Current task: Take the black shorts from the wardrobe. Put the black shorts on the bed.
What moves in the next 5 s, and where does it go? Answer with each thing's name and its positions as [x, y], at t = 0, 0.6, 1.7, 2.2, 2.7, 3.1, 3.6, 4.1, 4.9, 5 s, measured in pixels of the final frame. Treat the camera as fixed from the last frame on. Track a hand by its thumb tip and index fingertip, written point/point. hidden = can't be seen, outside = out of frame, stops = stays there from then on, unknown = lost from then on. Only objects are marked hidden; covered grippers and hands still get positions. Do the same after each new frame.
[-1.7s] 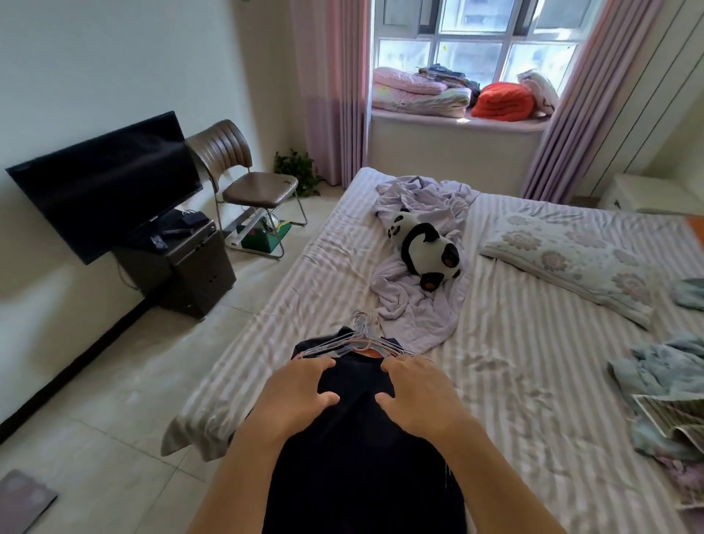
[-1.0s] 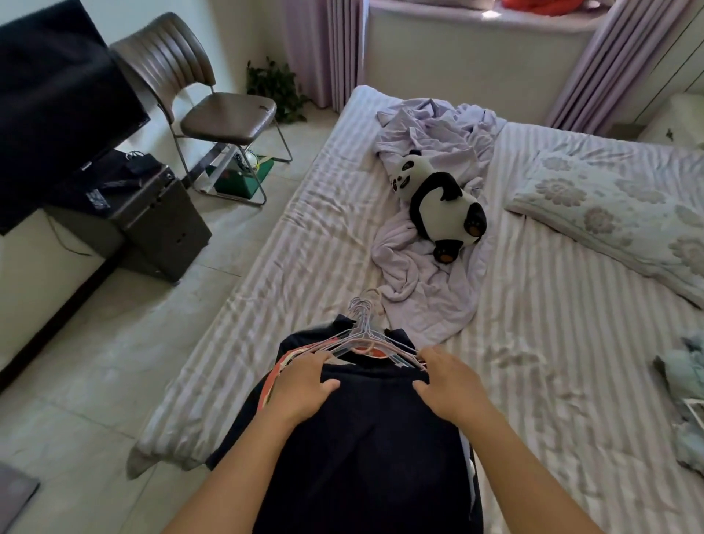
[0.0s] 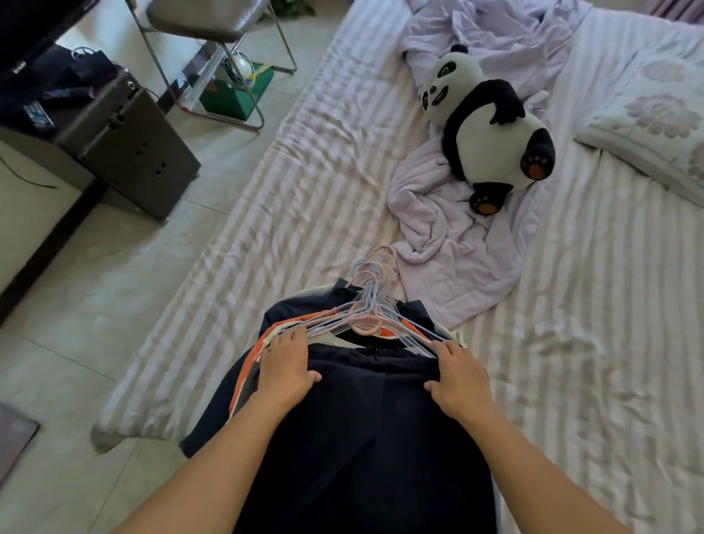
black gray-striped shorts on a wire hanger: [365, 446] [364, 447] outside hidden hidden hidden hidden hidden hidden hidden
left hand: [322, 371]/[305, 330] [290, 354]/[295, 367] unknown
right hand: [422, 379]/[432, 340] [437, 360]/[444, 377] unknown

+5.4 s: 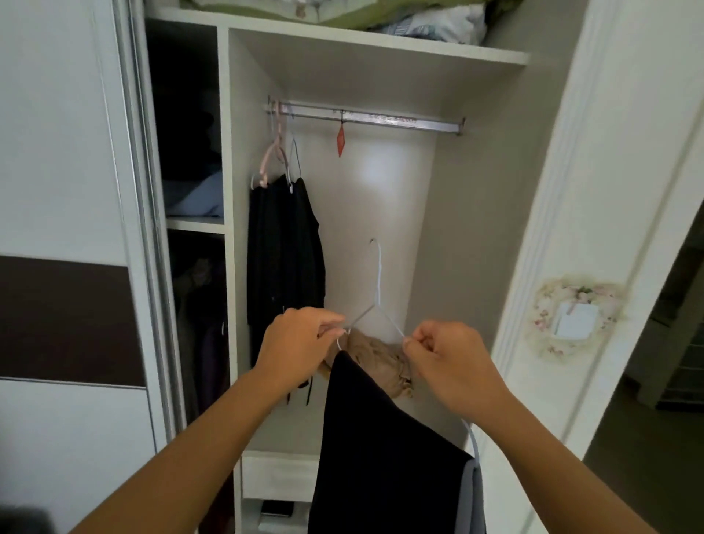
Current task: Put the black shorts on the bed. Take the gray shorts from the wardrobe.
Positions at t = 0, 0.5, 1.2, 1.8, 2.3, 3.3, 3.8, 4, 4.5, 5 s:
black gray-striped shorts on a wire hanger: [391, 462] [355, 319] [321, 249] [299, 226] [302, 239] [305, 275] [305, 275] [305, 275] [305, 275] hidden
left hand: [342, 326]/[348, 314] [311, 251]/[310, 239] [267, 191]/[262, 190] [268, 177]/[262, 187] [266, 179]/[261, 188] [317, 253]/[307, 260] [364, 324]/[363, 321] [372, 341]/[373, 337] [432, 442]/[448, 419] outside
right hand: [408, 339]/[418, 363] [377, 227]/[379, 243] [340, 157]/[346, 168] [309, 131]/[307, 133] [306, 153]/[307, 158] [339, 261]/[342, 241] [379, 329]/[381, 317] [390, 348]/[399, 334] [445, 464]/[473, 445] outside

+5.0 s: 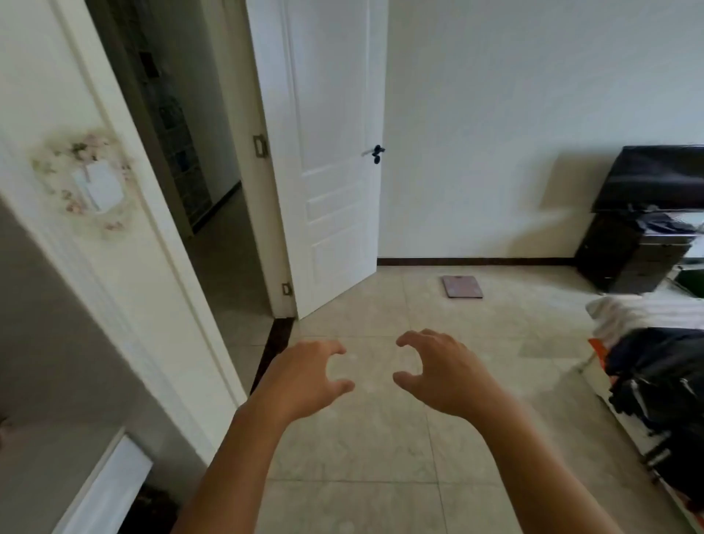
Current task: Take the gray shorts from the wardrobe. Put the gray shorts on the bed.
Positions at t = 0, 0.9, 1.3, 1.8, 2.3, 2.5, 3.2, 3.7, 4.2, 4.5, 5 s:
gray shorts on a pink hanger: [673, 396] [673, 396] [673, 396] [673, 396] [673, 396] [673, 396] [673, 396] [673, 396] outside outside outside
left hand: [359, 380]/[349, 342] outside outside outside outside outside outside outside outside outside outside
right hand: [389, 370]/[394, 336] outside outside outside outside outside outside outside outside outside outside

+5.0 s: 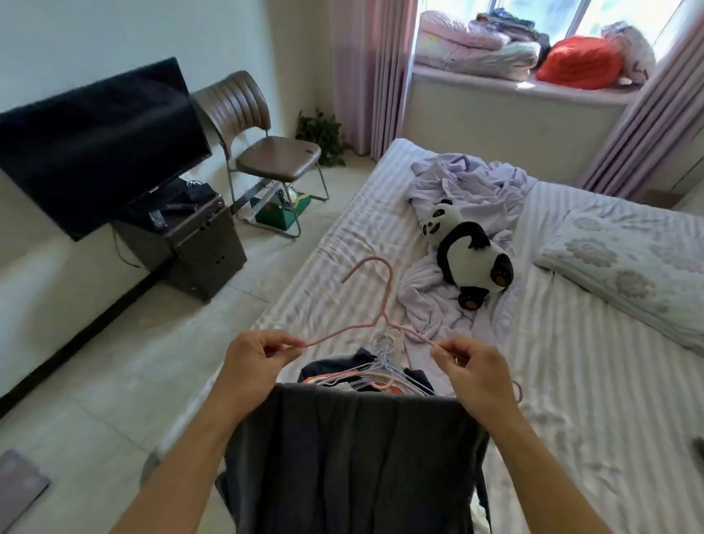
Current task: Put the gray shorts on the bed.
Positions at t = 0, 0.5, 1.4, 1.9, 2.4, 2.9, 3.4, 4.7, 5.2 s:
gray shorts on a pink hanger: [354, 462] [271, 417] hidden hidden hidden hidden hidden hidden hidden
left hand: [300, 351]/[306, 345] [161, 279]/[159, 267] unknown
right hand: [430, 349]/[431, 355] [378, 273]/[367, 267] unknown

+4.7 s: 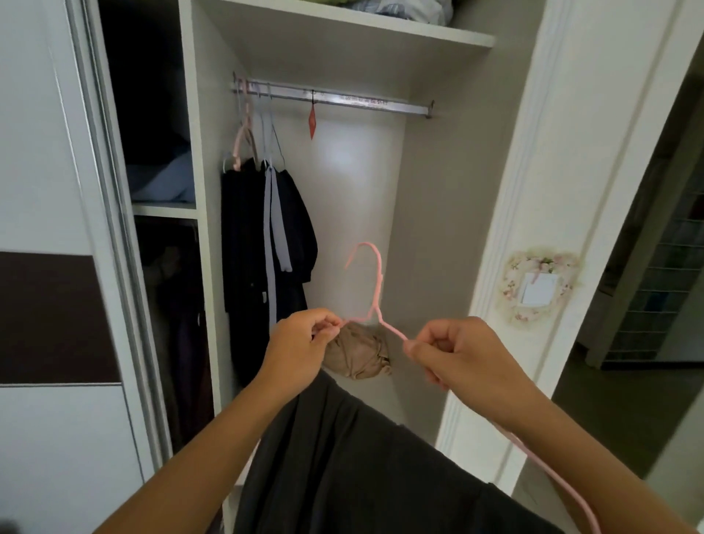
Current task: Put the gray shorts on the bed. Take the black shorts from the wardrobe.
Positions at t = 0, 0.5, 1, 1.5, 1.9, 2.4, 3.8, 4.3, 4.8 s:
gray shorts on a pink hanger: [368, 473] [392, 343] [340, 279] [312, 247] [315, 225] [306, 221] [300, 234] [300, 234] hidden
left hand: [335, 325]/[346, 323] [325, 254]/[330, 238] [294, 200]/[295, 193] [282, 183]/[282, 172] [273, 181]/[276, 175] [284, 169]/[280, 171] [309, 260]/[293, 268] [358, 372]/[373, 352] outside
right hand: [405, 341]/[415, 367] [387, 242]/[393, 258] [343, 180]/[343, 194] [312, 145]/[316, 157] [296, 109]/[302, 118] [290, 120]/[293, 123] [322, 271]/[326, 262] [371, 381]/[390, 368] outside

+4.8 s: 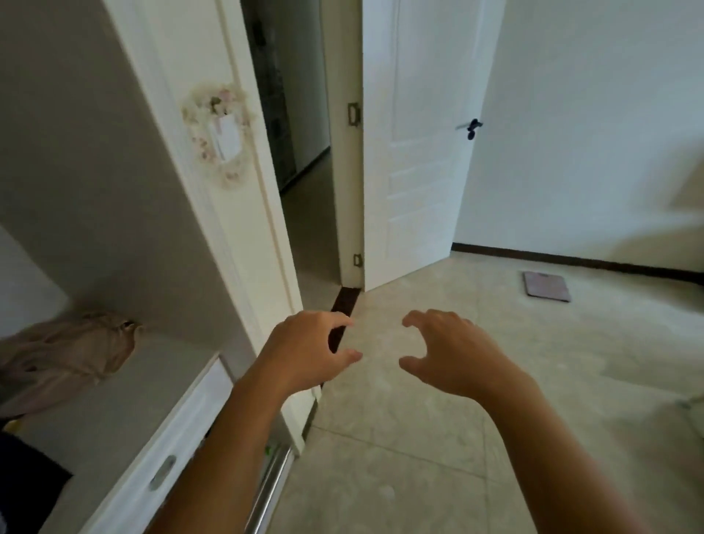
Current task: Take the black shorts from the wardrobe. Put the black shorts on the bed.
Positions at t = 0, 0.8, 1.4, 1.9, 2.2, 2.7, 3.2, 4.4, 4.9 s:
left hand: [366, 350]/[354, 315] outside outside outside outside outside outside outside outside
right hand: [393, 353]/[398, 314] outside outside outside outside outside outside outside outside

